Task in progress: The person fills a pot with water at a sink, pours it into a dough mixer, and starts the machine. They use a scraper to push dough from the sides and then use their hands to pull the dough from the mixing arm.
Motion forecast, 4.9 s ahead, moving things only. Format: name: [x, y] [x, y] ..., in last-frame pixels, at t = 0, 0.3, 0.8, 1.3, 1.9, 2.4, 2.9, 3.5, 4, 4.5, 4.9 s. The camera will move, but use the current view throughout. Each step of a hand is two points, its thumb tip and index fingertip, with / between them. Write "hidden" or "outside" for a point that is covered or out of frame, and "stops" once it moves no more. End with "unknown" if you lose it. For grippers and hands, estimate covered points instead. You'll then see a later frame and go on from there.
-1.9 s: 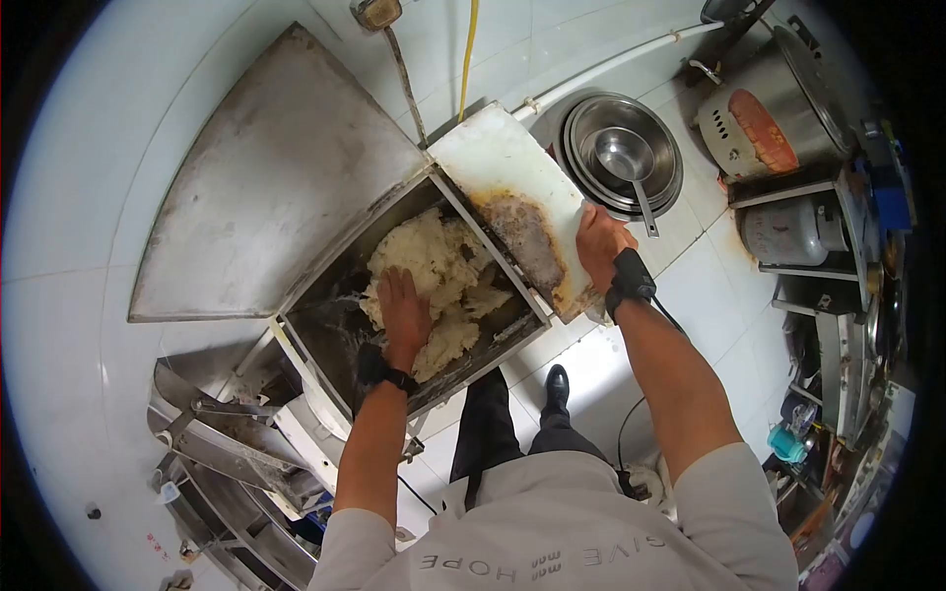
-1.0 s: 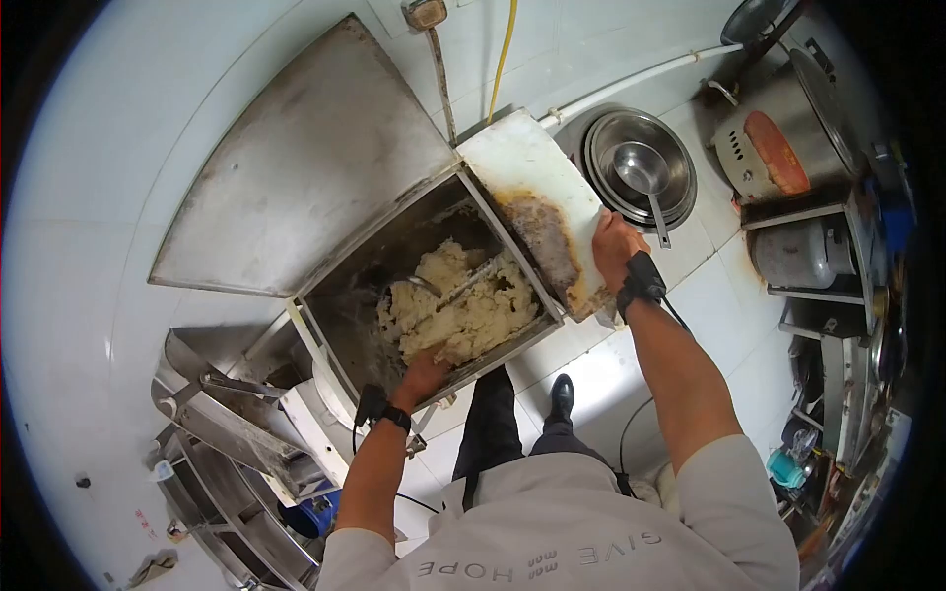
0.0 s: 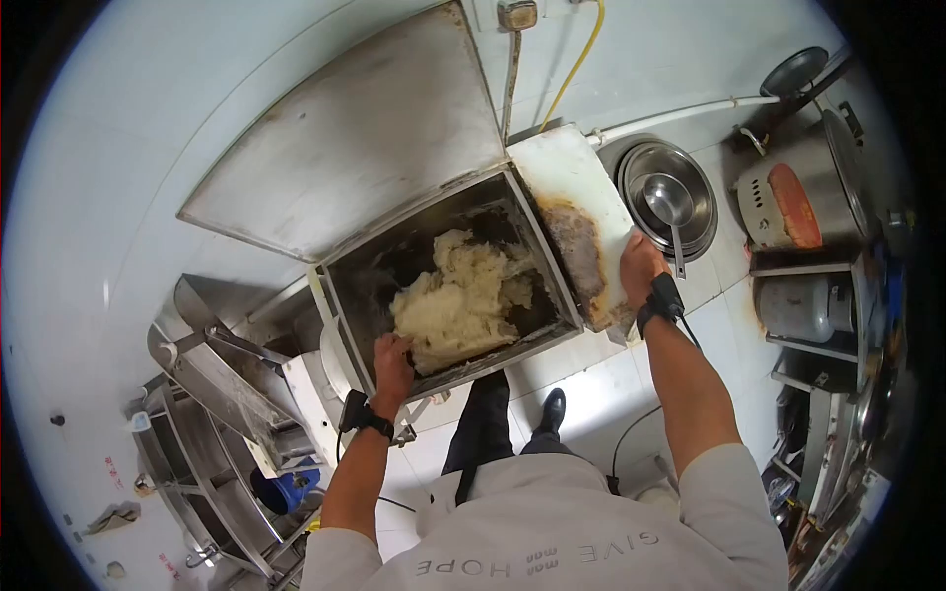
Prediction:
metal scraper with wooden handle: hidden hidden hidden hidden hidden hidden outside outside outside [663, 583] [701, 510]
left hand: [401, 355]/[410, 342] [396, 363]/[405, 349] [416, 351]/[423, 342] [414, 359]/[417, 357] [397, 365]/[404, 348] [401, 361]/[406, 342] [401, 356]/[396, 340] [564, 367]/[571, 347] [610, 387]/[622, 369] unknown
right hand: [636, 233]/[637, 245] [636, 231]/[637, 244] [636, 232]/[639, 242] [636, 232]/[637, 245] [636, 232]/[640, 241] [639, 239]/[647, 249] [660, 310]/[683, 293] outside outside unknown

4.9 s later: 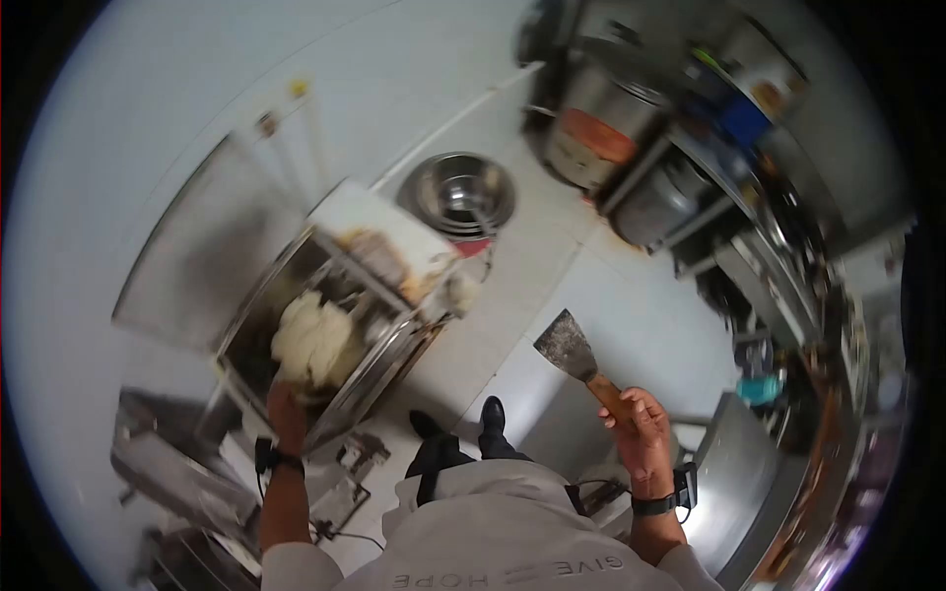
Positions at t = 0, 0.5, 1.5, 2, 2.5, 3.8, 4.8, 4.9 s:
metal scraper with wooden handle: [585, 369] [343, 325] [376, 344] [377, 347] hidden [324, 403] [308, 411] [294, 409]
left hand: [291, 399]/[291, 387] [266, 399]/[262, 388] [253, 397]/[245, 383] stops
right hand: [642, 410]/[629, 395] [377, 361]/[376, 346] [394, 321]/[394, 319] [385, 328]/[385, 332] [372, 344]/[371, 343] [334, 383]/[333, 385] [315, 397]/[314, 396] [305, 389]/[302, 390]

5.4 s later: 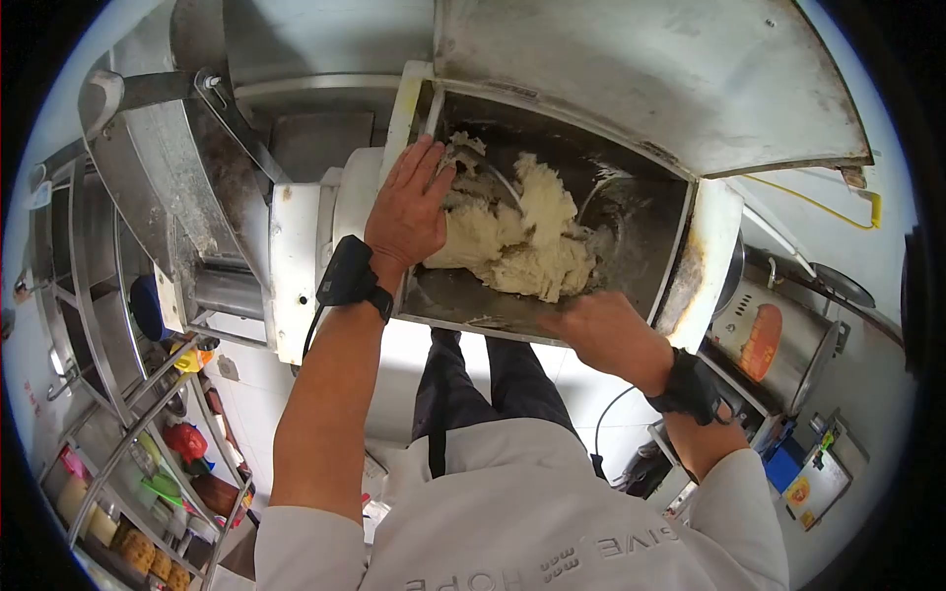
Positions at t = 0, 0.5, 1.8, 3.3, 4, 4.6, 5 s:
metal scraper with wooden handle: [525, 321] hidden [615, 330] [429, 259] [446, 277] [597, 254] [636, 201]
left hand: [429, 199]/[449, 168] [429, 200]/[450, 169] [428, 198]/[449, 166] [457, 193]/[457, 161] stops
right hand: [572, 331]/[552, 322] [433, 277]/[432, 275] [633, 332]/[631, 328] [439, 271]/[444, 273] [459, 304]/[462, 300] [600, 284]/[587, 284] [637, 203]/[629, 210]

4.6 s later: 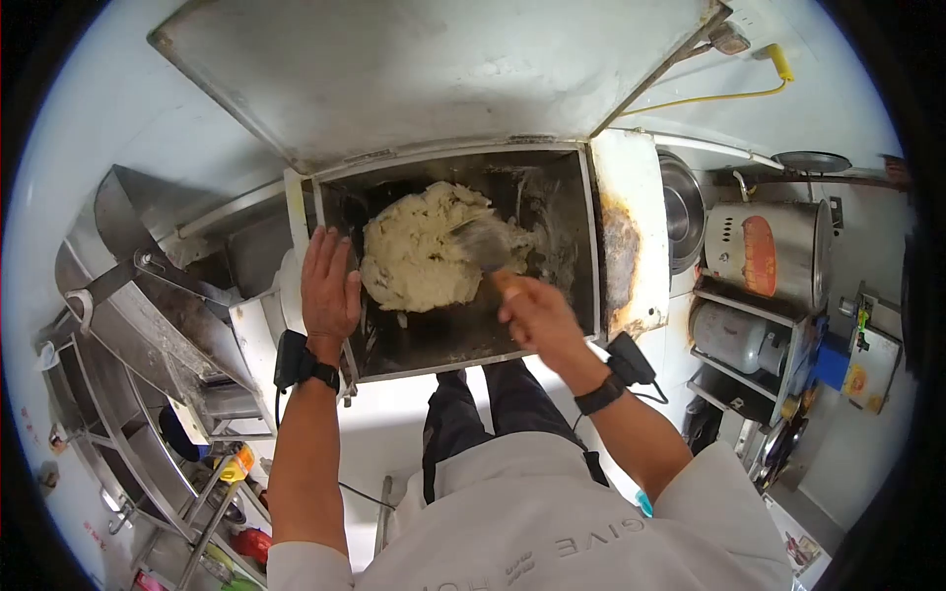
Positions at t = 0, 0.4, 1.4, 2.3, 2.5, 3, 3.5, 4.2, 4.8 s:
metal scraper with wooden handle: [495, 266] [535, 193] [512, 192] [367, 213] [371, 209] [541, 230] [578, 249] [540, 241] [548, 277]
right hand: [507, 292]/[499, 296] [536, 194]/[532, 204] [520, 199]/[513, 209] [369, 218]/[366, 229] [374, 205]/[371, 217] [550, 254]/[538, 261] [592, 277]/[579, 277] [575, 263]/[566, 235] [577, 289]/[563, 268]

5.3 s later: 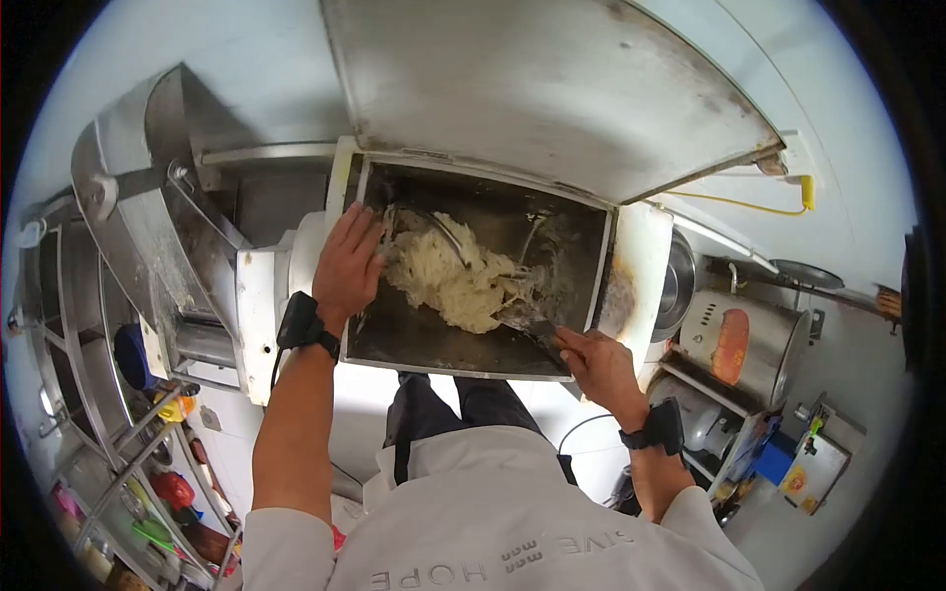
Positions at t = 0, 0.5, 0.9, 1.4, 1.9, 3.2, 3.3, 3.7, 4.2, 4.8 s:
metal scraper with wooden handle: [538, 327] [557, 331] [510, 323] [511, 279] [530, 282] [514, 286] [517, 291] [508, 293] [492, 258] [520, 283]
right hand: [569, 355]/[563, 331] [579, 356]/[576, 335] [533, 341]/[522, 350] [518, 293]/[511, 308] [541, 297]/[525, 303] [515, 314]/[522, 288] [514, 316]/[519, 289] [509, 323]/[513, 295] [488, 293]/[493, 263] [526, 293]/[523, 298]

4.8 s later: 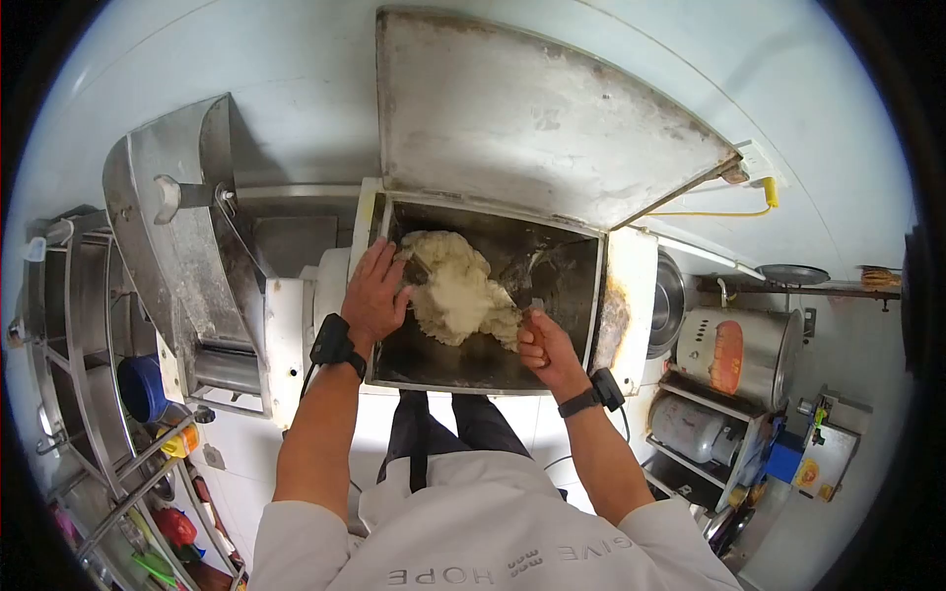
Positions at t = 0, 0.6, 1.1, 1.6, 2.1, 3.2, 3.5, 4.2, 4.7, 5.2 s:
metal scraper with wooden handle: [528, 303] [514, 335] [499, 311] [527, 321] [625, 381] [532, 334] [500, 300] [514, 290] [497, 289] [498, 285]
right hand: [534, 311]/[531, 316] [522, 333]/[513, 346] [507, 320]/[496, 337] [536, 323]/[523, 344] [623, 399]/[605, 403] [524, 353]/[537, 332] [499, 330]/[506, 304] [507, 329]/[516, 296] [491, 315]/[497, 291] [491, 314]/[497, 287]

